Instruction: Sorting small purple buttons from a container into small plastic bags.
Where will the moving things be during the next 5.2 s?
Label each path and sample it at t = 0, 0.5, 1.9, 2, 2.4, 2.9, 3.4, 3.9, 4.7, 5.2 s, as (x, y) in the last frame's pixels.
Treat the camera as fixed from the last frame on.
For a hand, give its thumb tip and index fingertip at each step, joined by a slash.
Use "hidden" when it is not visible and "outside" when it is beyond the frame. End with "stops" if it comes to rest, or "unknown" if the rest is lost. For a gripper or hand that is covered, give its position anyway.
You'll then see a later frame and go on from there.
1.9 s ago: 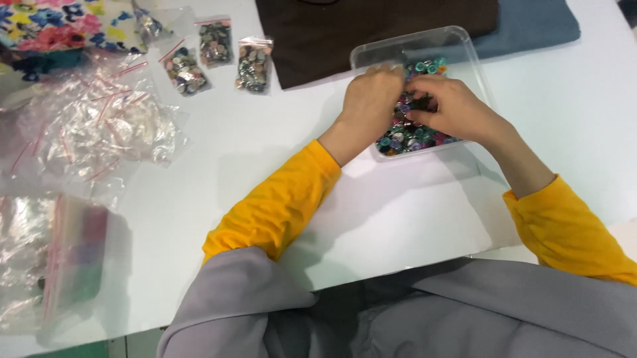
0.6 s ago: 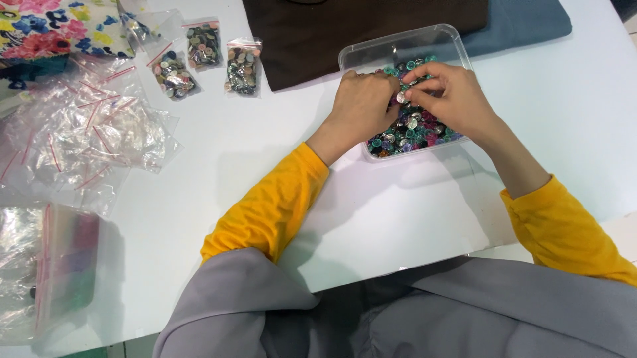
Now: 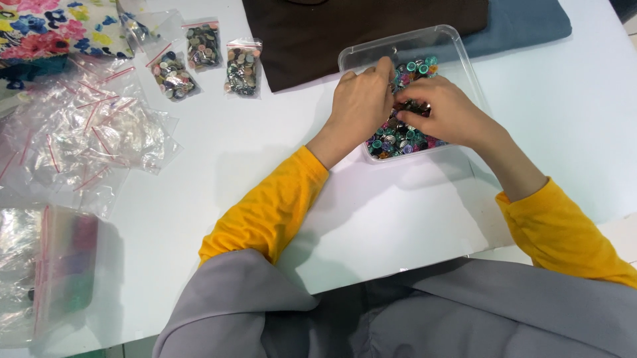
small purple button: hidden hidden hidden hidden hidden hidden hidden hidden (400, 92) (345, 76)
left hand: (379, 89)/(384, 79) (382, 90)/(388, 82) (397, 99)/(399, 88) (392, 97)/(399, 99) (382, 102)/(392, 93) (392, 117)/(394, 107) (384, 111)/(384, 105) (397, 92)/(389, 86) (402, 100)/(401, 93) (350, 80)/(358, 72)
right hand: (398, 116)/(395, 109) (403, 110)/(396, 111) (420, 82)/(412, 81) (429, 82)/(415, 71) (414, 105)/(408, 92) (407, 110)/(402, 90) (404, 128)/(400, 108) (416, 89)/(410, 80) (393, 124)/(399, 116) (389, 106)/(393, 92)

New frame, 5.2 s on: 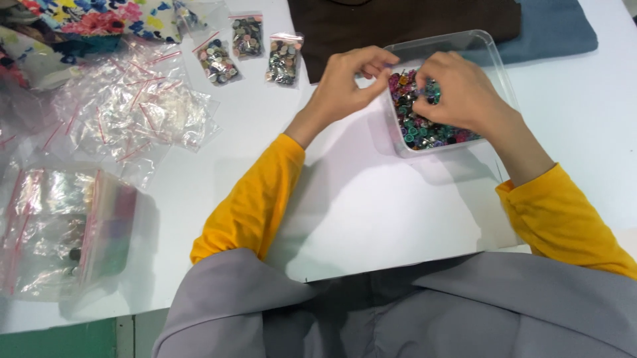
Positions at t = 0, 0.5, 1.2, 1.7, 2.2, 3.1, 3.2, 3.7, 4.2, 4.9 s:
small purple button: (387, 66) (318, 112) (318, 125) (310, 128) (302, 130) stops
small purple button: (420, 92) (333, 125) (342, 122) (330, 125) stops
left hand: (389, 71)/(397, 65) (318, 120)/(321, 109) (314, 135)/(320, 124) (321, 109)/(323, 81) (418, 100)/(426, 72) (404, 101)/(411, 97) (407, 96)/(412, 95) (412, 91)/(420, 80) (416, 102)/(438, 74) (424, 81)/(437, 83)
right hand: (419, 103)/(424, 89) (332, 129)/(335, 122) (341, 128)/(338, 118) (341, 140)/(331, 120) (435, 88)/(424, 72) (431, 100)/(423, 86) (440, 95)/(427, 80) (464, 79)/(437, 64) (458, 92)/(432, 69) (463, 76)/(457, 43)

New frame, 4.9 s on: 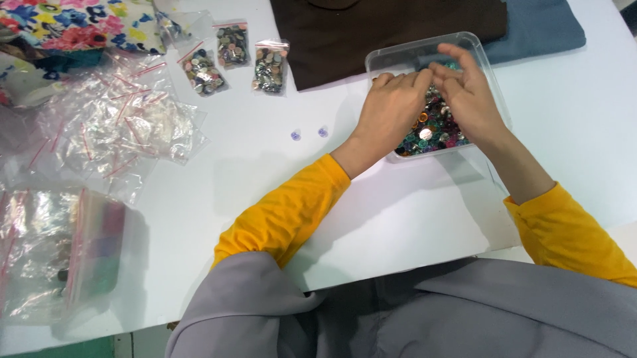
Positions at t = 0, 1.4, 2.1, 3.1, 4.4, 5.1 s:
left hand: (408, 87)/(420, 89) (267, 151)/(263, 140) (264, 155)/(261, 140) (261, 149)/(262, 137) (382, 99)/(394, 86) (396, 116)/(403, 125)
right hand: (446, 81)/(439, 49) (276, 141)/(276, 136) (288, 141)/(286, 126) (332, 130)/(322, 120) (426, 86)/(410, 74) (427, 135)/(418, 123)

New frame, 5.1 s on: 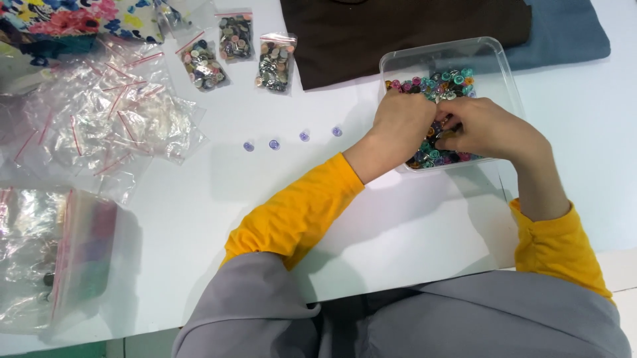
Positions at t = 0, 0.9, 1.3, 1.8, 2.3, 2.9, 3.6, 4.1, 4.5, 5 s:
small purple button: hidden (428, 105) (430, 97) (423, 76) (318, 116) (321, 136) (311, 140) (304, 144) stops
small purple button: hidden (455, 99) (452, 94) hidden hidden (346, 134) (338, 137) stops
left hand: (410, 121)/(417, 132) (423, 93)/(430, 96) (429, 97)/(435, 95) (425, 82)/(424, 75) (317, 125)/(312, 122) (307, 146)/(304, 140) (321, 155)/(321, 146) (414, 111)/(428, 110) (417, 111)/(420, 118) (411, 107)/(416, 113)
right hand: (442, 145)/(433, 131) (455, 109)/(433, 89) (454, 95)/(442, 83) (437, 95)/(441, 71) (396, 115)/(399, 103) (352, 141)/(351, 131) (353, 161)/(353, 146) (422, 131)/(435, 135) (429, 128)/(430, 127) (428, 124)/(432, 122)

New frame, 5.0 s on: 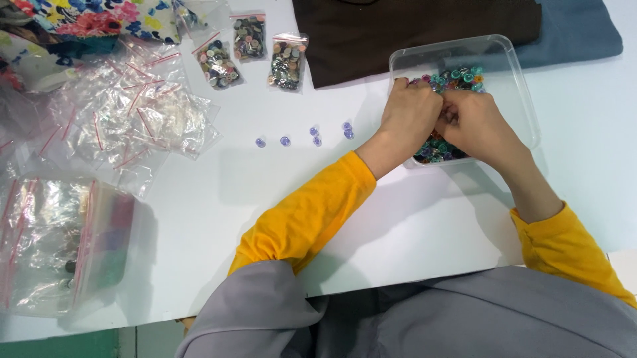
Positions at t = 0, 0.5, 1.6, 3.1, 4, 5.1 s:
left hand: (420, 106)/(425, 111) (400, 99)/(403, 80) (262, 156)/(267, 148) (418, 131)/(424, 122) (420, 119)/(428, 120) (430, 111)/(433, 109)
right hand: (437, 121)/(441, 119) (449, 91)/(439, 87) (306, 154)/(298, 146) (429, 148)/(438, 126) (462, 123)/(446, 103) (450, 131)/(443, 126)

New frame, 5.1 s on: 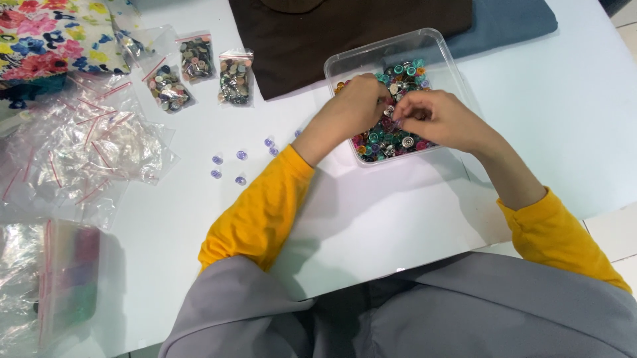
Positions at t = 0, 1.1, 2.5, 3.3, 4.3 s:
small purple button: (399, 122) (405, 116) (242, 133) (217, 167) (215, 180)
left hand: (382, 108)/(385, 105) (374, 114)/(376, 115) (225, 153)/(230, 156) (204, 180)/(207, 168) (198, 159)/(194, 153)
right hand: (400, 125)/(393, 121) (412, 116)/(397, 113) (231, 148)/(230, 142) (207, 179)/(201, 162) (229, 159)/(226, 149)

